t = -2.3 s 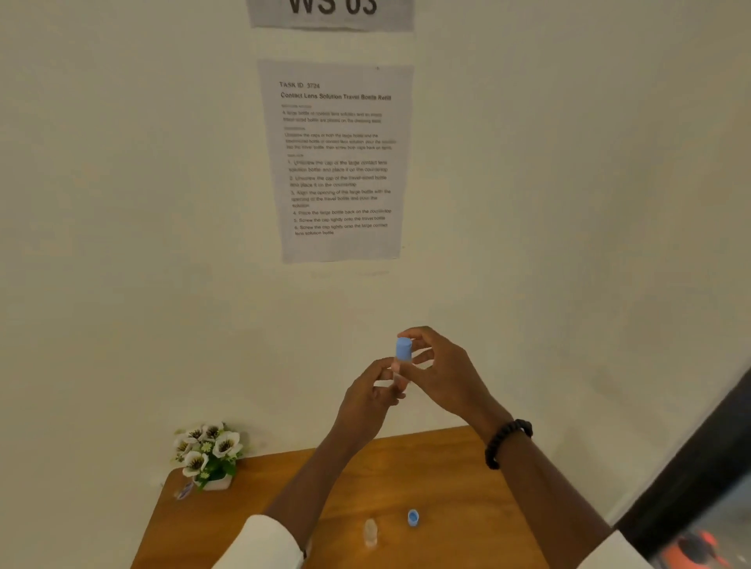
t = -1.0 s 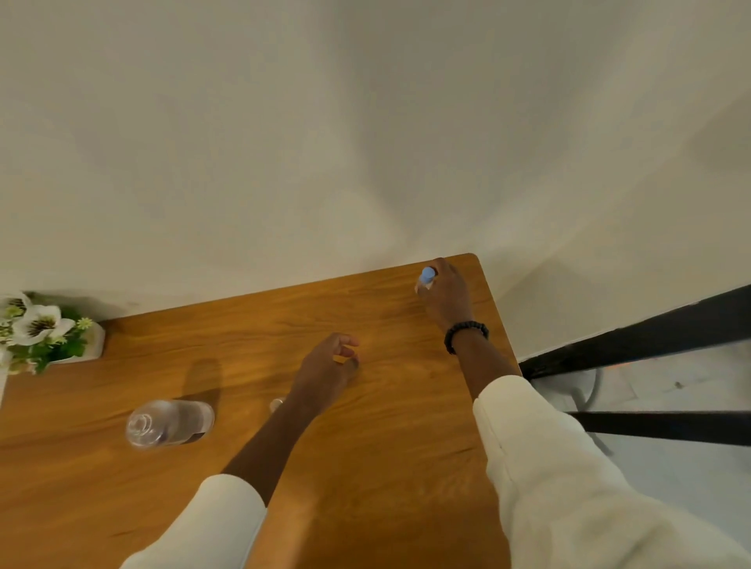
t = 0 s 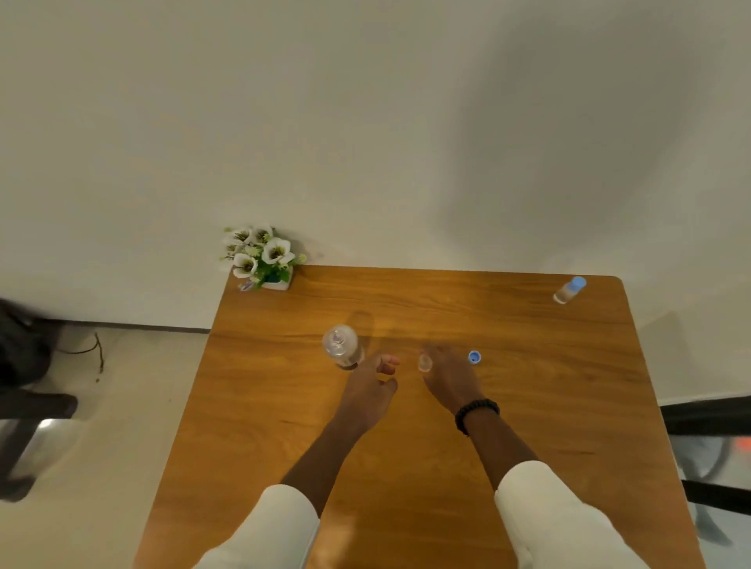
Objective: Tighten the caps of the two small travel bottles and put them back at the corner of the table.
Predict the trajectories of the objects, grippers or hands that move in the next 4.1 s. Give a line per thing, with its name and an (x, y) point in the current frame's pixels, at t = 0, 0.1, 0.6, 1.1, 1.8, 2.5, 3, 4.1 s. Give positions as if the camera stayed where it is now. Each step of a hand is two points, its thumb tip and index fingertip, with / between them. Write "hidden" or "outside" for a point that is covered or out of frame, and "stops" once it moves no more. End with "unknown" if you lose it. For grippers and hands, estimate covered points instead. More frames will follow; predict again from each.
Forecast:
small clear travel bottle: (425, 364) (425, 363) (438, 330) (437, 305) (449, 269) (445, 238) (457, 234) (473, 159)
light blue travel bottle cap: (474, 357) (474, 357) (474, 357) (474, 357) (499, 217) (463, 193) (483, 183) (512, 71)
left hand: (395, 381)/(402, 365) (392, 386)/(398, 368) (446, 348)/(441, 327) (450, 316)/(446, 306) (464, 282)/(459, 267) (466, 251)/(460, 226) (477, 247)/(469, 222) (490, 177)/(489, 150)
right hand: (427, 370)/(423, 349) (426, 362)/(421, 352) (433, 335)/(429, 330) (477, 341)/(478, 317) (489, 217)/(489, 211) (451, 212)/(471, 182) (451, 195)/(468, 153) (492, 82)/(495, 24)

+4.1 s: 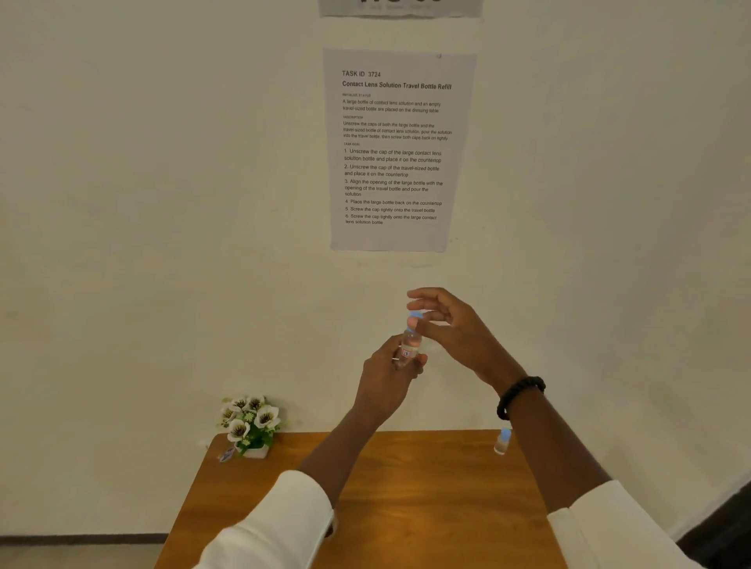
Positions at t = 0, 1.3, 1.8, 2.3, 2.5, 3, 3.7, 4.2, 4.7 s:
small clear travel bottle: (408, 346) (402, 322) (410, 313) (407, 316) (406, 316) (402, 316) (407, 329) (425, 339) (441, 364)
light blue travel bottle cap: (417, 316) (409, 293) (416, 286) (412, 287) (412, 288) (406, 292) (410, 302) (427, 306) (453, 340)
left hand: (418, 354)/(416, 342) (408, 326)/(409, 315) (422, 320)/(420, 307) (420, 320)/(414, 306) (419, 324)/(421, 310) (413, 319)/(414, 308) (414, 331)/(420, 317) (436, 336)/(432, 316) (452, 373)/(442, 356)
right hand: (410, 318)/(409, 298) (398, 306)/(400, 286) (408, 291)/(403, 284) (403, 293)/(402, 288) (404, 293)/(398, 289) (398, 296)/(397, 287) (401, 304)/(399, 300) (415, 307)/(410, 303) (446, 346)/(445, 338)

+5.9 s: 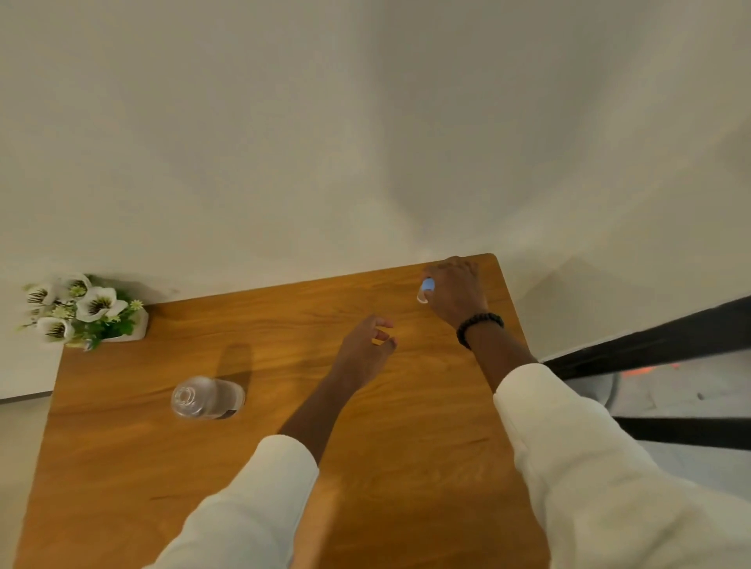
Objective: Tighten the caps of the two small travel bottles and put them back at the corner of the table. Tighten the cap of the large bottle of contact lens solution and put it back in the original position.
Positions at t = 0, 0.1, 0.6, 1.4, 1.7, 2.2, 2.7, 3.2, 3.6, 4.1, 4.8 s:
large clear contact lens solution bottle: (208, 398) (208, 398) (208, 398) (196, 398) (199, 400) (52, 411) (43, 410) (5, 360) (98, 314) (163, 294) (126, 271)
dark blue solution bottle cap: (195, 394) (195, 394) (195, 394) (195, 394) (195, 394) (195, 394) (187, 396) outside outside outside outside
left hand: (396, 338)/(393, 325) (393, 337)/(390, 326) (378, 335)/(378, 324) (77, 467)/(67, 438) (147, 469)/(128, 430) (60, 430)/(11, 408) (45, 429)/outside outside (89, 348)/(34, 280) (160, 327)/(102, 259) (111, 292)/(48, 224)
right hand: (431, 288)/(428, 281) (429, 287)/(427, 280) (430, 285)/(431, 266) (180, 434)/(167, 379) (174, 433)/(171, 382) (16, 399)/(45, 359) (185, 399)/(180, 393) outside outside outside/(8, 205) outside

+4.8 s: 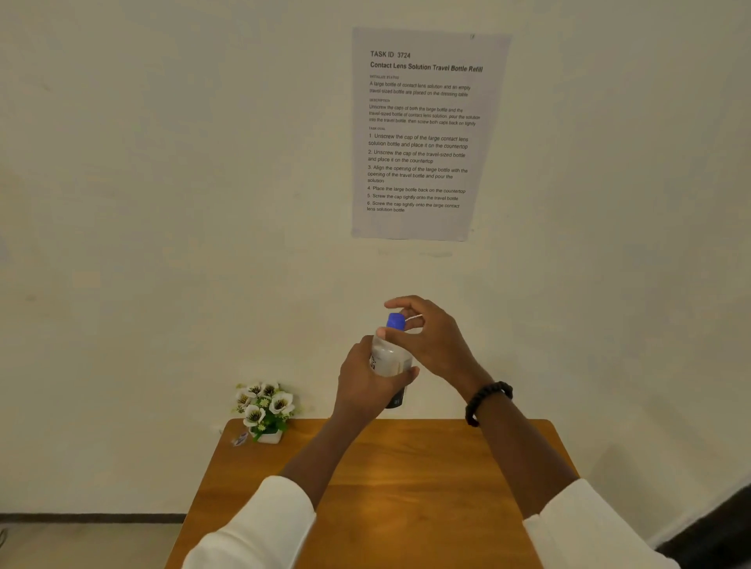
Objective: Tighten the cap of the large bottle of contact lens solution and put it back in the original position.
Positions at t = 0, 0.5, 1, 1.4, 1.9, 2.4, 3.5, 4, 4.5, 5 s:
large clear contact lens solution bottle: (392, 364) (395, 350) (397, 354) (395, 358) (394, 350) (397, 347) (372, 359) (335, 400) (323, 390) (322, 387)
dark blue solution bottle cap: (397, 321) (400, 309) (401, 312) (399, 317) (400, 308) (403, 305) (376, 320) (338, 361) (319, 354) (323, 356)
left hand: (416, 363)/(386, 338) (420, 356)/(388, 330) (421, 354)/(390, 334) (422, 359)/(388, 336) (420, 353)/(387, 329) (421, 349)/(388, 325) (395, 362)/(364, 338) (362, 399)/(335, 377) (347, 389)/(317, 367) (341, 395)/(320, 371)
right hand: (381, 327)/(386, 305) (387, 314)/(391, 300) (384, 318)/(399, 299) (388, 325)/(398, 311) (389, 315)/(399, 295) (391, 310)/(401, 297) (372, 324)/(379, 301) (328, 380)/(335, 345) (321, 359)/(320, 344) (311, 389)/(324, 336)

